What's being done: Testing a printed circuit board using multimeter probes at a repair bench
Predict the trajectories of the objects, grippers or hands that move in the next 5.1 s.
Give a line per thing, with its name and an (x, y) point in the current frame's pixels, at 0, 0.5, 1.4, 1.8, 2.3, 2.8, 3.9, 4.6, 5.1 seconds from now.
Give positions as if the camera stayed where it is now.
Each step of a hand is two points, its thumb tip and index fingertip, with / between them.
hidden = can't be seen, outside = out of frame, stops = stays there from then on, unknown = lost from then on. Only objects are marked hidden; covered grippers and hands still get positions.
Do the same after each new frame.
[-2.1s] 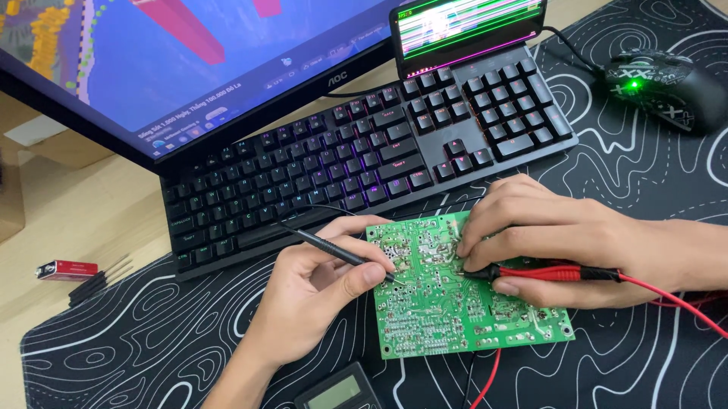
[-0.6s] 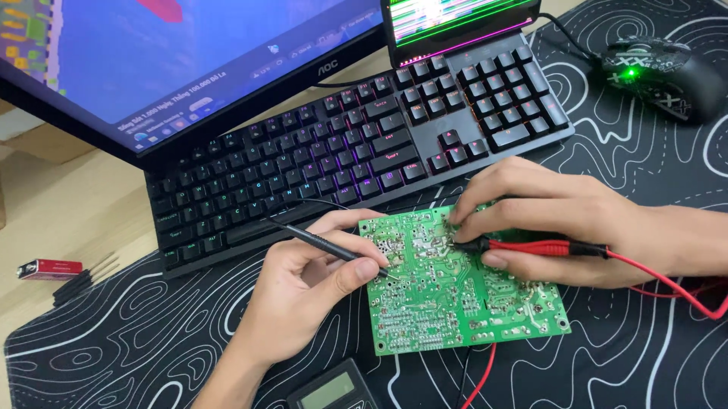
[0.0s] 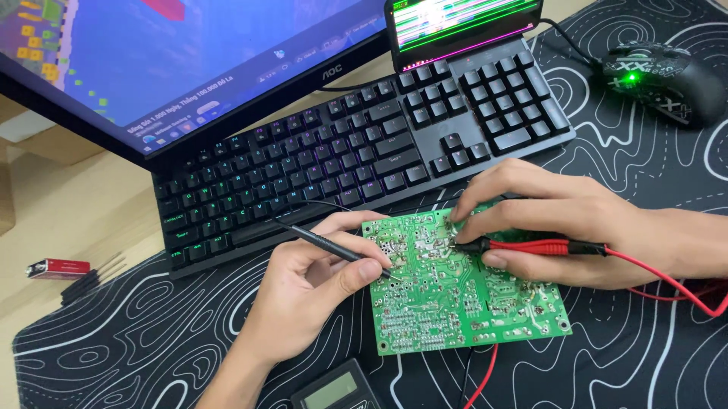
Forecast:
red multimeter probe: (532, 247) (532, 246) (534, 247) (534, 247) (533, 247) (533, 246) (539, 255) (540, 259) (546, 258)
right hand: (493, 260)/(462, 246) (494, 260)/(460, 243) (493, 261)/(460, 244) (493, 260)/(459, 243) (493, 262)/(460, 243) (492, 260)/(459, 242) (497, 273)/(459, 258) (495, 274)/(460, 264) (503, 278)/(468, 270)

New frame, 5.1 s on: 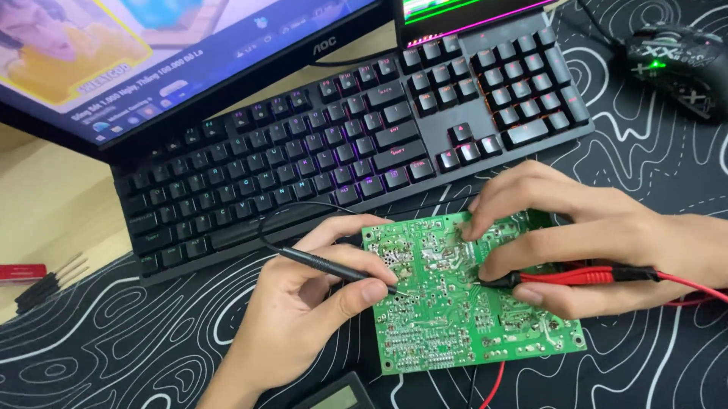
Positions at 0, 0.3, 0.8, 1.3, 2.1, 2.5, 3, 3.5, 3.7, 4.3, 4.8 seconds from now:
black multimeter probe: (336, 268) (336, 266) (330, 260) (318, 244) stops
red multimeter probe: (571, 276) (571, 279) (588, 274) (591, 267) (614, 250) (609, 254) (621, 269) (631, 295) (633, 301) (578, 281) (564, 300)
left hand: (383, 285)/(394, 282) (384, 286)/(395, 283) (375, 275)/(388, 273) (347, 254)/(367, 251) (355, 250)/(370, 251) (351, 253)/(363, 252) (353, 251)/(368, 252) stops
right hand: (523, 295)/(482, 283) (521, 297)/(480, 285) (532, 289)/(496, 281) (534, 278)/(501, 277) (556, 269)/(521, 271) (549, 279)/(506, 271) (557, 290)/(520, 289) (560, 314)/(514, 310) (563, 322)/(521, 322) (526, 306)/(505, 298) (528, 324)/(489, 311)

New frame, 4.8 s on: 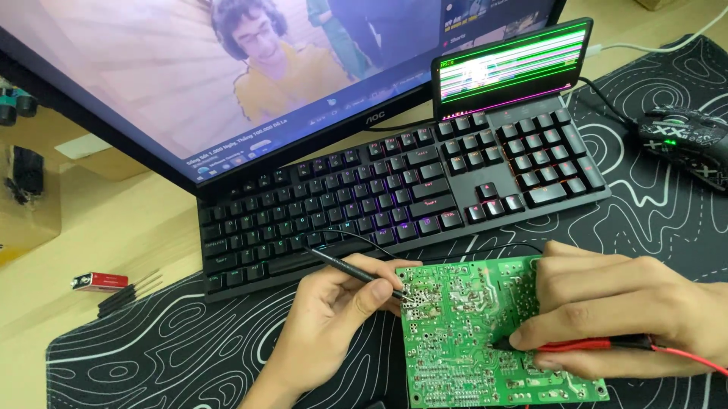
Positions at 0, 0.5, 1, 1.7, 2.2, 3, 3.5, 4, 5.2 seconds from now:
red multimeter probe: (577, 343) (539, 349) (541, 348) (543, 368) (548, 368) (549, 365) (550, 366) (549, 364) (556, 382)
left hand: (387, 283)/(401, 287) (386, 284)/(401, 288) (388, 284)/(402, 287) (387, 282)/(401, 286) (389, 283)/(401, 284) (386, 285)/(399, 282) (399, 289)/(409, 284) (401, 291)/(411, 287) (405, 299)/(412, 283)
right hand: (543, 363)/(508, 348) (504, 363)/(483, 356) (508, 362)/(481, 353) (508, 383)/(479, 378) (513, 381)/(483, 379) (513, 378)/(484, 374) (514, 380)/(484, 376) (514, 381)/(485, 373) (516, 395)/(490, 387)

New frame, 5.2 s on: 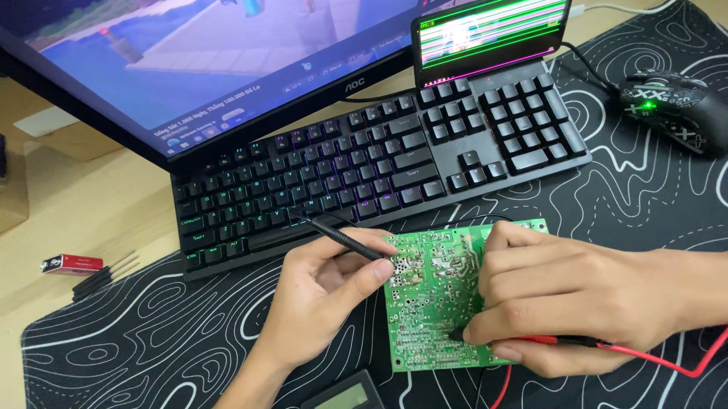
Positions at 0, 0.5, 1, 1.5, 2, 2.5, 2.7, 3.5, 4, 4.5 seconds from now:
red multimeter probe: (533, 339) (536, 346) (533, 326) (533, 327) (522, 306) (524, 306) (524, 307) (515, 312) (514, 313) (512, 318)
right hand: (494, 353)/(469, 348) (496, 356)/(468, 354) (496, 340)/(466, 335) (495, 340)/(466, 336) (488, 318)/(458, 307) (491, 314)/(461, 309) (490, 317)/(461, 309) (482, 322)/(454, 310) (482, 325)/(451, 313) (482, 329)/(451, 320)

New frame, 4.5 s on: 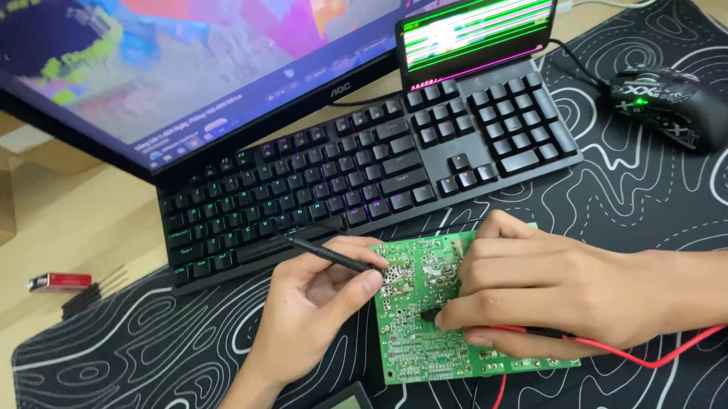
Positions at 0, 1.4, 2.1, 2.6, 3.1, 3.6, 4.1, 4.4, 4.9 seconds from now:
red multimeter probe: (502, 326) (510, 323) (508, 324) (509, 341) (501, 335) (504, 338) stops
right hand: (471, 339)/(440, 329) (478, 336)/(448, 326) (472, 337)/(445, 328) (476, 356)/(446, 345) (469, 349)/(437, 339) (470, 356)/(441, 343) (472, 353)/(443, 343) (474, 353)/(447, 343) (472, 346)/(446, 340)

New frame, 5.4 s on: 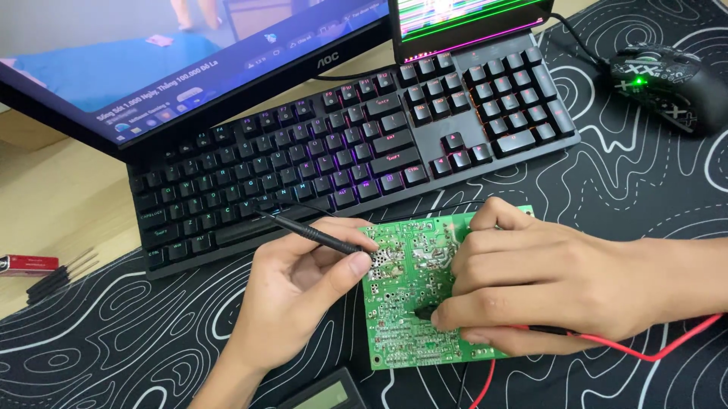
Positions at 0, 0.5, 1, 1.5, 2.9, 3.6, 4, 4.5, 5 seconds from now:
red multimeter probe: (502, 324) (496, 332) (486, 329) (486, 328) (493, 335) (503, 345) stops
right hand: (464, 334)/(436, 325) (466, 348)/(430, 335) (463, 346)/(423, 329) (462, 343)/(425, 329) (471, 348)/(429, 340) (475, 356)/(432, 347) stops

